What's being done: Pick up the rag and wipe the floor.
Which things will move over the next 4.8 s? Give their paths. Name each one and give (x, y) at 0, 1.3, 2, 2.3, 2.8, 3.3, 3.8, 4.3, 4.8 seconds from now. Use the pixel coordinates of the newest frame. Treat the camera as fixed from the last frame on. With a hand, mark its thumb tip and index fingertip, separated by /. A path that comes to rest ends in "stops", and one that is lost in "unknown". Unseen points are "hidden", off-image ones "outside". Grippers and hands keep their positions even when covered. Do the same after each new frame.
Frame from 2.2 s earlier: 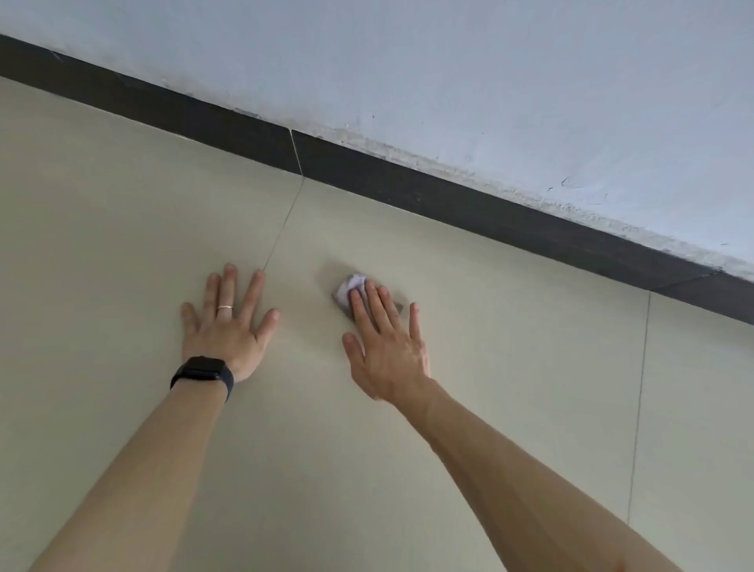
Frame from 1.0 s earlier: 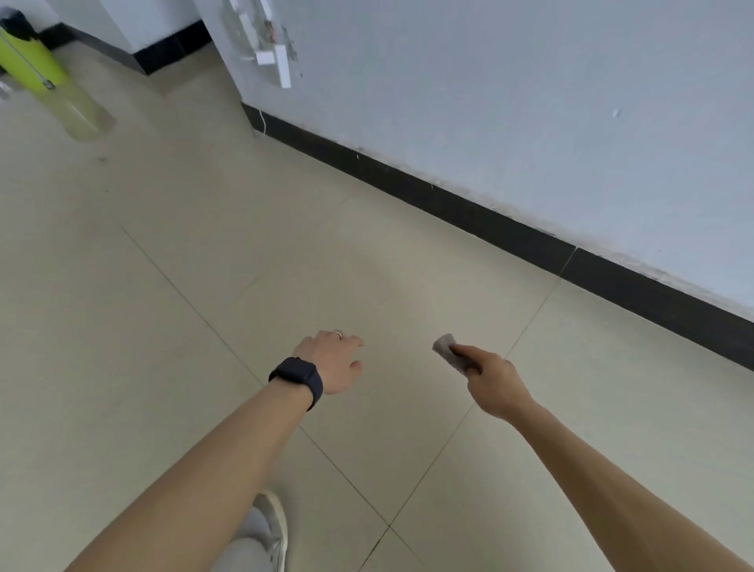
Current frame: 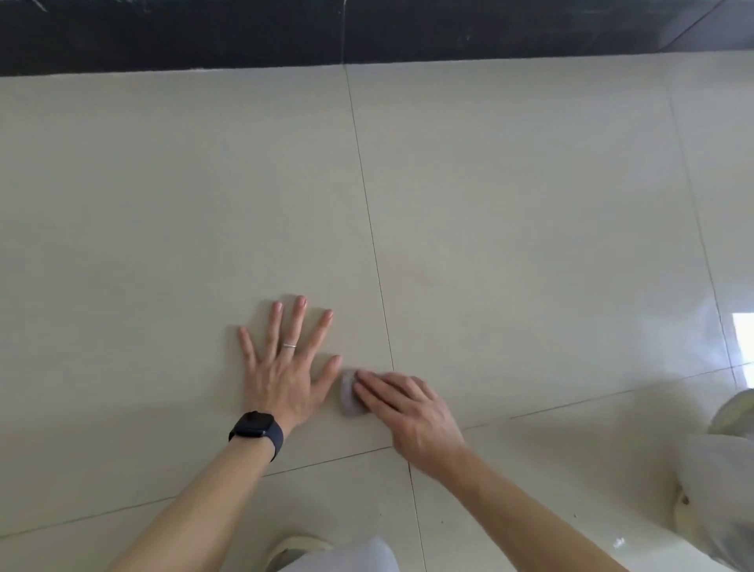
small grey rag: (355, 393) (471, 308) (315, 228) (406, 122) (334, 87) (305, 94) (343, 142) (369, 222) (329, 320)
left hand: (334, 360)/(323, 314) (331, 357)/(325, 312) (254, 194)/(232, 155) (252, 193)/(229, 152) (254, 194)/(230, 153) (254, 194)/(228, 150) (253, 194)/(230, 153) (253, 193)/(230, 154) (259, 387)/(248, 347)
right hand: (399, 411)/(364, 381) (470, 361)/(480, 307) (338, 265)/(319, 222) (406, 154)/(414, 119) (349, 115)/(346, 79) (331, 125)/(311, 88) (363, 172)/(347, 136) (383, 257)/(371, 218) (363, 351)/(335, 312)

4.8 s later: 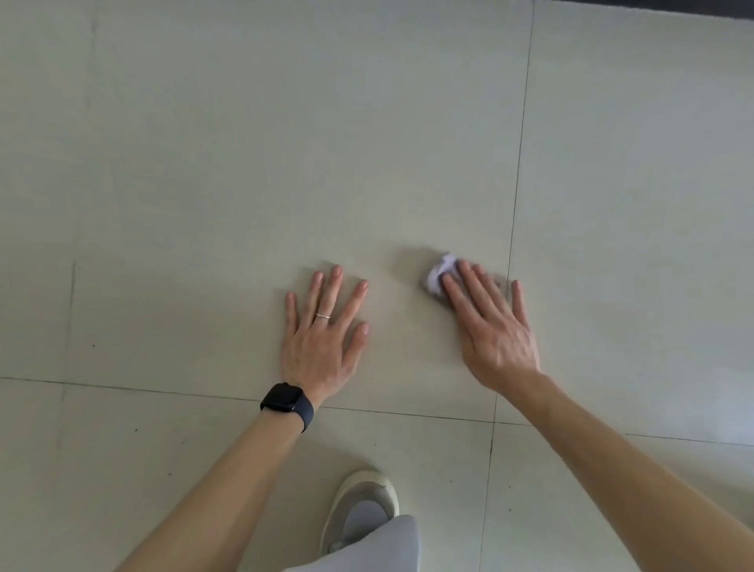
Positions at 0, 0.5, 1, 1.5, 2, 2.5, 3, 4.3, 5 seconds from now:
small grey rag: (445, 278) (404, 235) (439, 122) (448, 8) (326, 11) (294, 249) (296, 307) (110, 344) (130, 159)
left hand: (360, 327)/(358, 285) (291, 279)/(291, 240) (265, 147)/(253, 105) (263, 147)/(252, 101) (263, 144)/(250, 98) (264, 148)/(252, 100) (265, 146)/(255, 107) (159, 371)/(89, 356) (132, 272)/(93, 239)
right hand: (472, 319)/(455, 272) (430, 278)/(409, 234) (433, 162)/(444, 118) (427, 48)/(454, 13) (334, 61)/(332, 17) (337, 264)/(296, 240) (342, 329)/(301, 303) (150, 363)/(118, 338) (167, 189)/(130, 150)

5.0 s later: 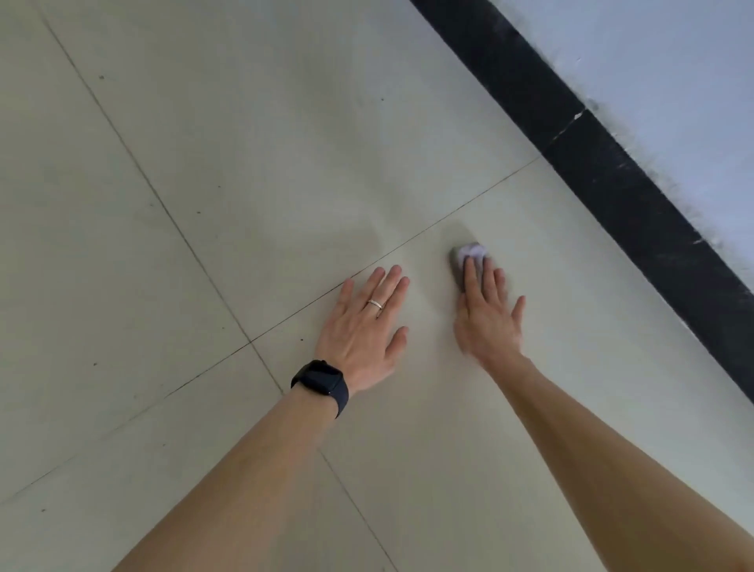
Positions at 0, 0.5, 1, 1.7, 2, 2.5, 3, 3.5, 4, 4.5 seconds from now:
small grey rag: (469, 262) (537, 221) (518, 178) (529, 231) (677, 392) (508, 290) (461, 479) outside outside outside
left hand: (399, 326)/(398, 280) (433, 287)/(444, 256) (432, 289)/(444, 256) (432, 289)/(442, 258) (433, 287)/(445, 257) (435, 288)/(447, 259) (435, 288)/(444, 258) (524, 549)/(541, 501) outside/(563, 552) outside/(553, 545)
right hand: (468, 298)/(473, 257) (525, 249)/(541, 219) (508, 207)/(525, 185) (525, 259)/(537, 233) (671, 425)/(693, 406) (515, 336)/(521, 294) (493, 540)/(472, 482) outside outside outside

